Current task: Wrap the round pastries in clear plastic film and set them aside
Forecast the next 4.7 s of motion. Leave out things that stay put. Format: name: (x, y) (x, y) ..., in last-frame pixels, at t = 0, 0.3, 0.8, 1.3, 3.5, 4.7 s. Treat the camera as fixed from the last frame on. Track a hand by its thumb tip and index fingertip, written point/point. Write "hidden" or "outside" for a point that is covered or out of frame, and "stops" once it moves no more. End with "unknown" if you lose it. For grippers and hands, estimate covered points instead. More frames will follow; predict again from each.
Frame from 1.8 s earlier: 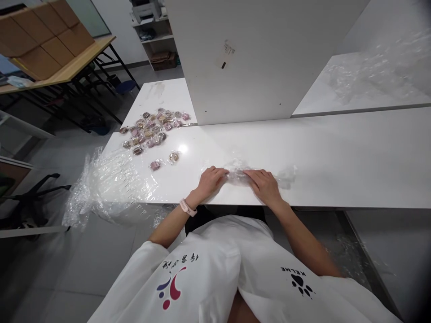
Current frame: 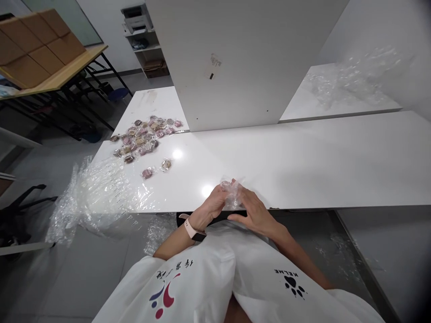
pair of brown round pastries: (231, 194) (238, 201) (308, 110) (299, 118) stops
clear plastic film sheet: (231, 192) (238, 200) (308, 110) (299, 117) stops
clear plastic film sheet: hidden hidden hidden hidden (318, 176) (209, 186)
left hand: (240, 191)/(238, 191) (238, 191)/(242, 187) (227, 197)/(229, 183) (225, 197)/(229, 181) (293, 203)/(288, 178) (171, 193)/(168, 181)
right hand: (231, 213)/(230, 185) (249, 206)/(237, 198) (305, 123)/(298, 117) (322, 123)/(329, 116) (364, 184)/(368, 192) (241, 173)/(238, 154)

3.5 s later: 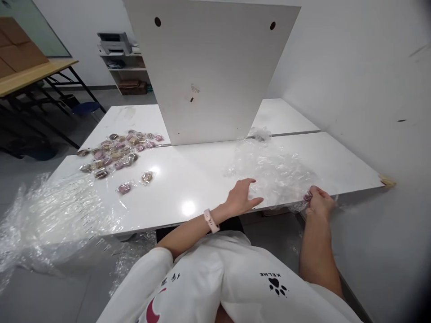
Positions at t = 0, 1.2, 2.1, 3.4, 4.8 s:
clear plastic film sheet: (276, 175) (194, 193) (190, 186) (184, 184) (184, 184)
pink round pastry: (125, 188) (125, 188) (125, 188) hidden (190, 192)
tan round pastry: (147, 179) (147, 179) (147, 179) hidden (197, 194)
left hand: (263, 200)/(258, 180) (154, 206)/(150, 193) (145, 195)/(156, 182) (138, 184)/(144, 174) (192, 180)/(188, 180)
right hand: (307, 181)/(311, 188) (221, 179)/(218, 162) (237, 193)/(234, 195) (209, 177)/(207, 171) (218, 185)/(218, 182)

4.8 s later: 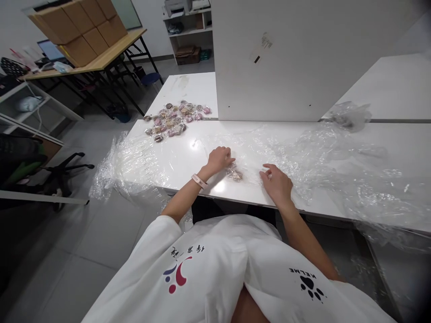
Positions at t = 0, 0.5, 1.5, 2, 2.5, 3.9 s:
clear plastic film sheet: (239, 161) (239, 159) (241, 167) (240, 165) (269, 179) hidden
pink round pastry: (230, 170) (231, 172) (234, 171) (234, 166) (257, 182) hidden
tan round pastry: (236, 175) (239, 174) (243, 173) (242, 169) (267, 183) hidden
left hand: (234, 159)/(230, 158) (227, 175)/(236, 164) (232, 163)/(228, 163) (222, 169)/(227, 160) (254, 176)/(256, 181) (222, 180)/(226, 177)
right hand: (263, 171)/(263, 167) (243, 178)/(240, 168) (255, 168)/(255, 169) (247, 180)/(244, 174) (272, 172)/(260, 176) unknown

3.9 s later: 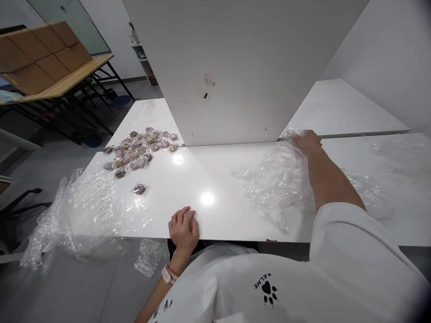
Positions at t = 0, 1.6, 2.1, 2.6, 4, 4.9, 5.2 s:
clear plastic film sheet: (276, 184) (224, 218) (207, 206) (215, 198) (207, 203) (207, 203) (217, 204)
pair of brown round pastries: hidden hidden hidden hidden (130, 164) (215, 215) (215, 215)
left hand: (191, 218)/(194, 213) (143, 206)/(148, 210) (123, 201)/(130, 208) (122, 211)/(123, 211) (138, 165)/(141, 157) (173, 241)/(181, 228) (162, 218)/(166, 216)

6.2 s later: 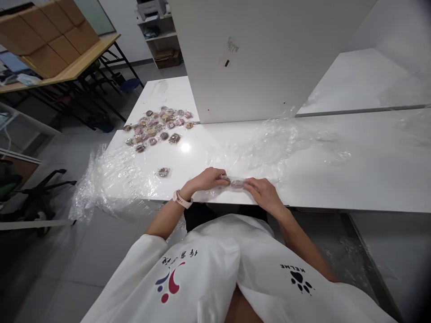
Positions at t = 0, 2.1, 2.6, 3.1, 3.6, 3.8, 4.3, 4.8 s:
clear plastic film sheet: (246, 164) (250, 172) (242, 173) (229, 173) (234, 168) (235, 176) (227, 181) (214, 190)
pair of brown round pastries: (236, 183) (244, 180) (239, 181) (238, 179) (237, 178) (239, 186) (227, 184) (215, 191)
left hand: (228, 182)/(225, 181) (233, 180)/(239, 181) (230, 188)/(234, 183) (228, 188)/(229, 179) (227, 181)/(238, 170) (233, 190)/(236, 183) (225, 177)/(221, 172) (213, 168)/(215, 170)
right hand: (245, 184)/(241, 184) (247, 179)/(248, 179) (251, 189)/(246, 177) (225, 168)/(220, 173) (250, 155)/(249, 150) (251, 159)/(250, 156) (230, 194)/(226, 182) (228, 195)/(220, 190)

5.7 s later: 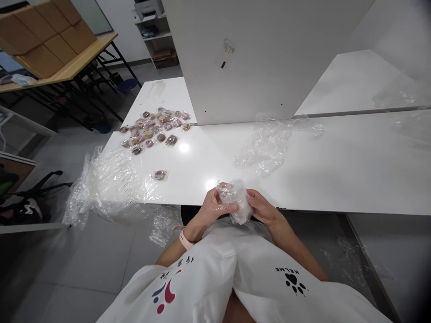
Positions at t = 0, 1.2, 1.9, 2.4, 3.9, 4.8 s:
clear plastic film sheet: (234, 199) (324, 101) stops
pair of brown round pastries: (232, 196) (324, 103) stops
clear plastic film sheet: (266, 145) (269, 144) (226, 169) (240, 168) (236, 175) (245, 165)
pair of brown round pastries: hidden (171, 140) (171, 140) (171, 140) (183, 141) (239, 190)
left hand: (239, 204)/(232, 191) (217, 189)/(221, 183) (180, 163)/(172, 156) (172, 178)/(175, 180) (186, 146)/(187, 131) (233, 218)/(234, 208)
right hand: (244, 193)/(232, 195) (297, 119)/(277, 125) (274, 160)/(276, 161) (315, 171)/(304, 168) (234, 160)/(232, 150) (252, 207)/(249, 208)

